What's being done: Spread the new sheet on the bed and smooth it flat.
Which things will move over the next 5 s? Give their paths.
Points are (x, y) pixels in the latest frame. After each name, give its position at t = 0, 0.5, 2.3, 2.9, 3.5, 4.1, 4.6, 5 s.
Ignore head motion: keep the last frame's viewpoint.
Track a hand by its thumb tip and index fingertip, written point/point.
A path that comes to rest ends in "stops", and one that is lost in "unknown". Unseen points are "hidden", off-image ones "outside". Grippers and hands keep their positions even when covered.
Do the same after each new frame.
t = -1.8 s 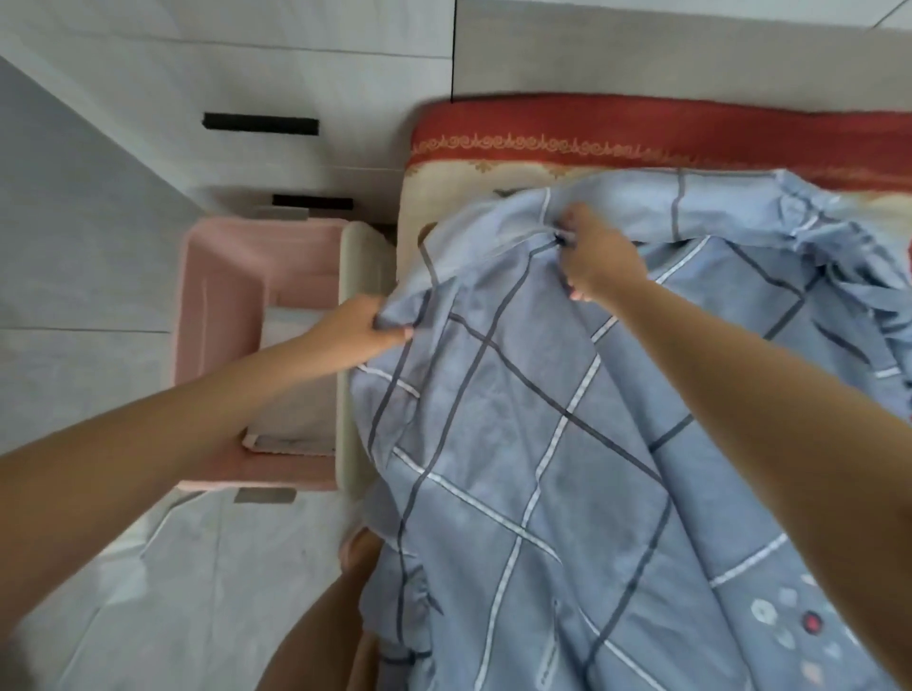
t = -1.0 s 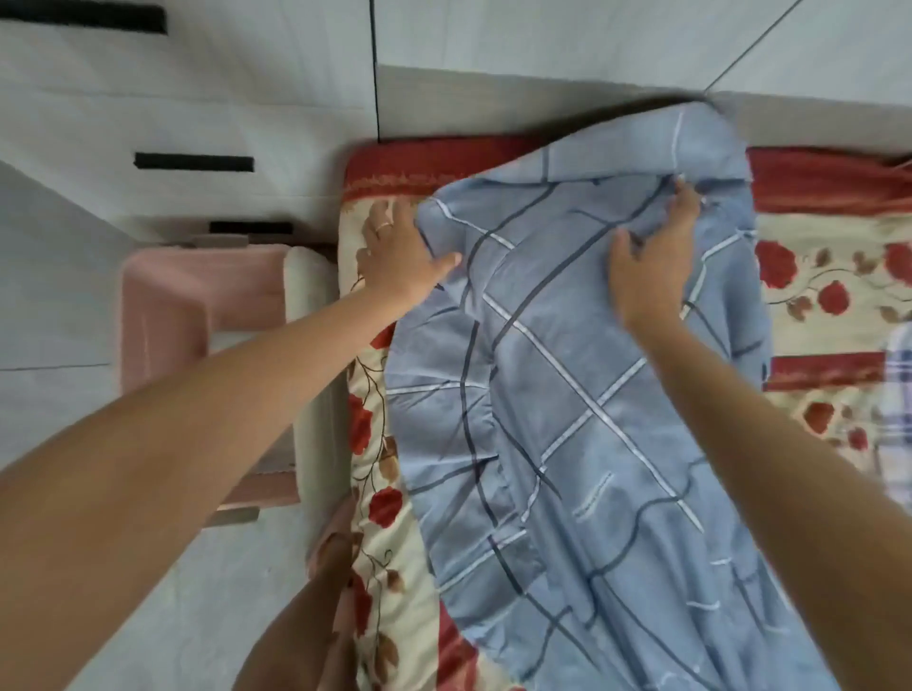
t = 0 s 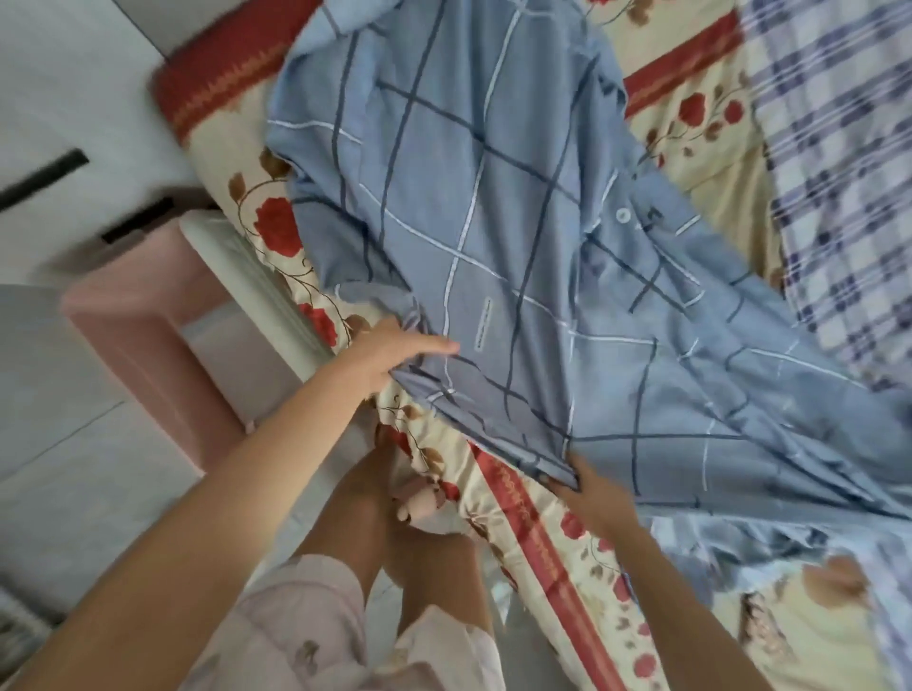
blue grid-patterned bed sheet: (570, 299) (747, 481) (643, 681) hidden hidden outside outside (883, 537)
left hand: (467, 331)/(429, 331) (640, 560)/(674, 653) outside/(410, 651) unknown
right hand: (543, 474)/(560, 471) (605, 631)/(597, 589) outside unknown

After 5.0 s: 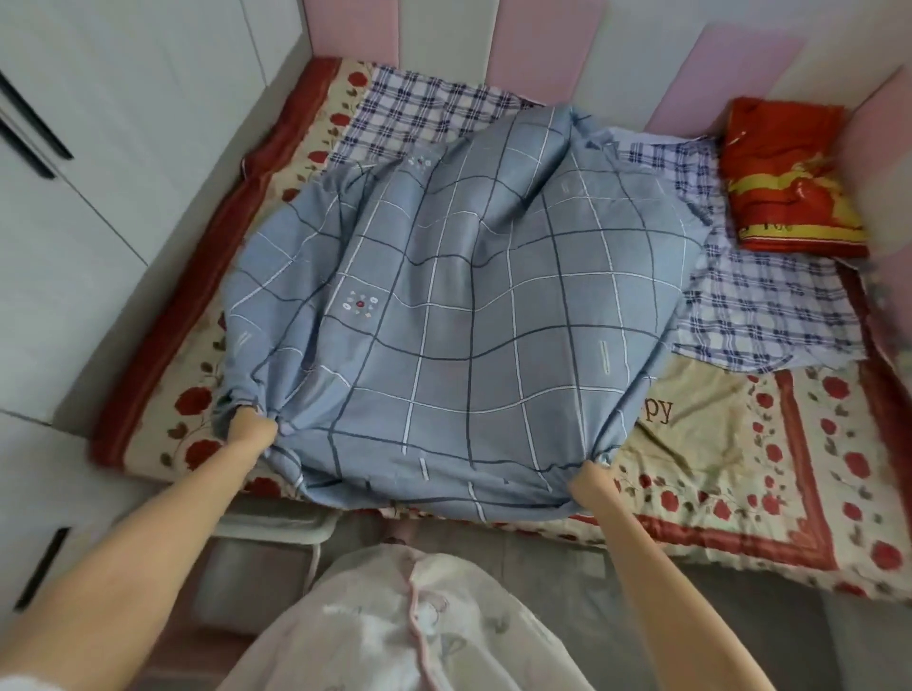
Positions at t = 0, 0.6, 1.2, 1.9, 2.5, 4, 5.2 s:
blue grid-patterned bed sheet: (463, 313) (423, 315) (335, 332) (249, 375) (240, 383) (247, 357) (304, 371)
right hand: (578, 483)/(581, 477) (434, 450)/(444, 434) (264, 373)/(255, 368) (145, 349)/(133, 352) (148, 358)/(142, 349) (185, 305)/(165, 273) (335, 488)/(326, 492)

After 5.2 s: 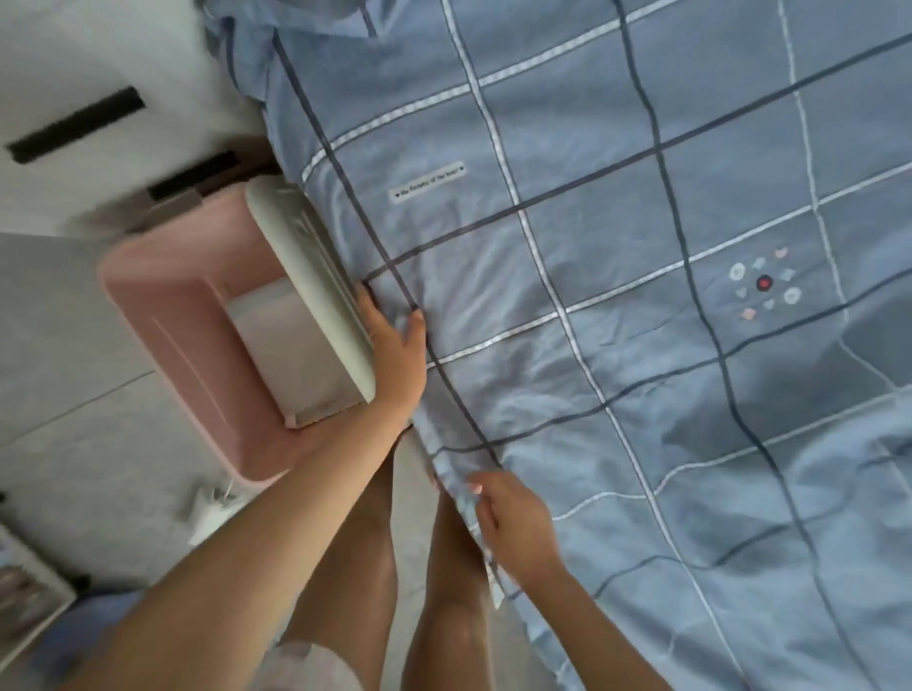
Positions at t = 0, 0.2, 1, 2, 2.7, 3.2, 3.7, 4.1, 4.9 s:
blue grid-patterned bed sheet: (641, 285) (698, 331) (827, 625) (818, 584) (822, 571) (835, 645) outside outside outside
left hand: (417, 309)/(358, 282) (474, 413)/(437, 350) outside outside/(752, 688) (752, 623)/(762, 635) outside outside outside outside
right hand: (482, 497)/(466, 479) (576, 481)/(594, 430) outside outside (825, 652)/(812, 646) outside outside outside outside

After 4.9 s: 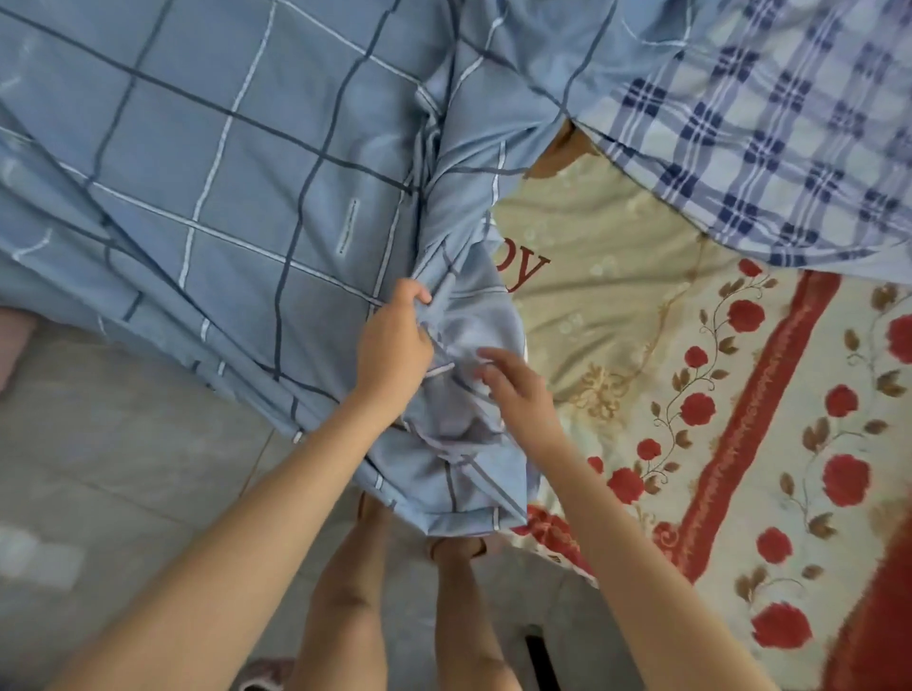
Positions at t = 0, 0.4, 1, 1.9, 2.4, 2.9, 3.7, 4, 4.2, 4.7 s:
blue grid-patterned bed sheet: (299, 214) (348, 189) (587, 338) (740, 414) (861, 494) (868, 565) (813, 497) (815, 478) (911, 508) (876, 542)
left hand: (401, 321)/(413, 289) (543, 418)/(562, 408) (759, 681)/(763, 674) (774, 468)/(793, 496) outside outside (847, 407)/(855, 393) outside outside outside
right hand: (487, 366)/(473, 353) (587, 243)/(561, 246) outside (827, 677)/(803, 650) outside outside outside outside outside outside

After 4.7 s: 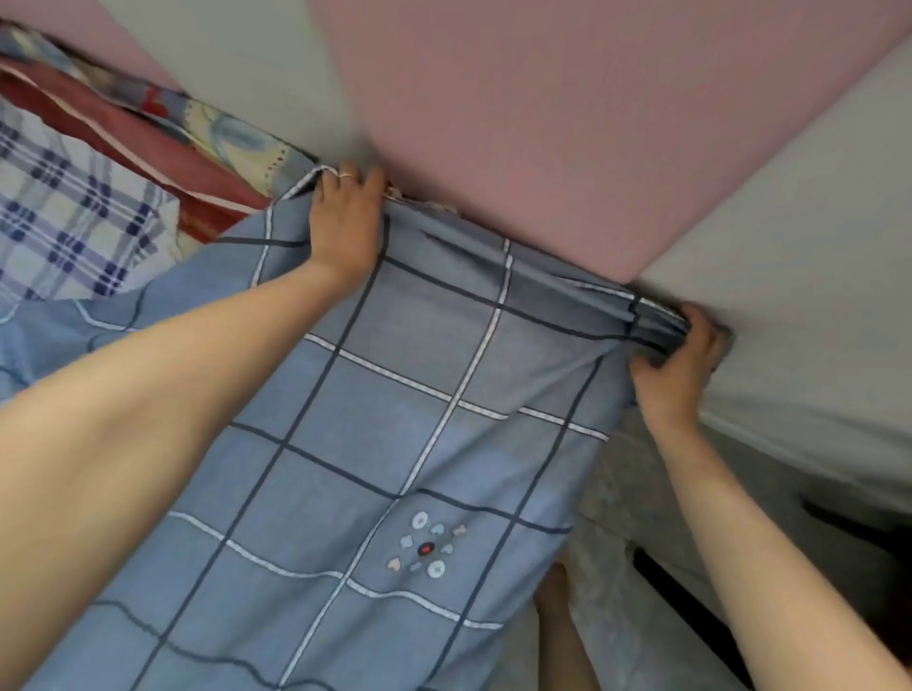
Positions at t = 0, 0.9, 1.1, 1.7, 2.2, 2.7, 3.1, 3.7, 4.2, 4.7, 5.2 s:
blue grid-patterned bed sheet: (370, 427) (379, 426) (368, 436) (264, 555) outside outside outside outside outside outside outside
left hand: (351, 199)/(360, 174) (404, 236)/(419, 212) (439, 254)/(430, 223) outside outside outside outside outside outside outside outside
right hand: (640, 358)/(679, 314) (659, 410)/(657, 411) (653, 411)/(657, 410) (511, 587)/(478, 553) outside outside outside outside outside outside outside

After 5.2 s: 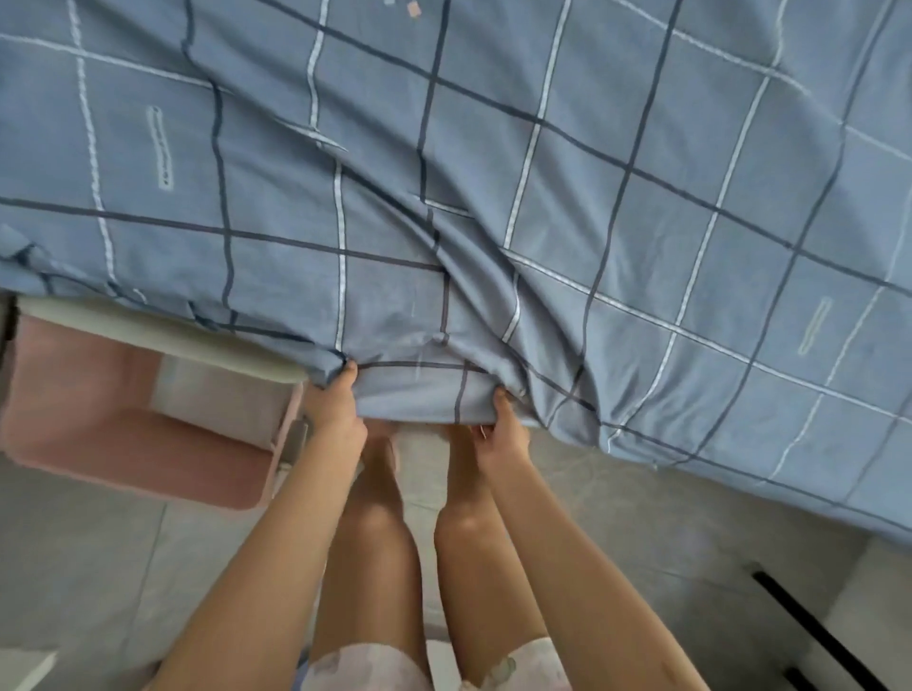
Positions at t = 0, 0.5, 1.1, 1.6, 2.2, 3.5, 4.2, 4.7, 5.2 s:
blue grid-patterned bed sheet: (499, 214) (451, 236) (376, 185) (335, 142) (242, 74) (236, 65) (483, 70) (697, 99) (839, 52)
left hand: (354, 359)/(343, 365) (188, 343)/(177, 350) (58, 320)/(35, 345) (8, 200)/outside outside (151, 230)/(150, 159) (419, 254)/(405, 178) (639, 183)/(642, 72) (830, 3)/outside
right hand: (484, 389)/(491, 401) (465, 426)/(486, 435) (320, 342)/(310, 374) (313, 363)/(298, 380) (224, 295)/(203, 291) (123, 412)/(119, 419) (581, 170)/(605, 108) (731, 204)/(737, 154) outside

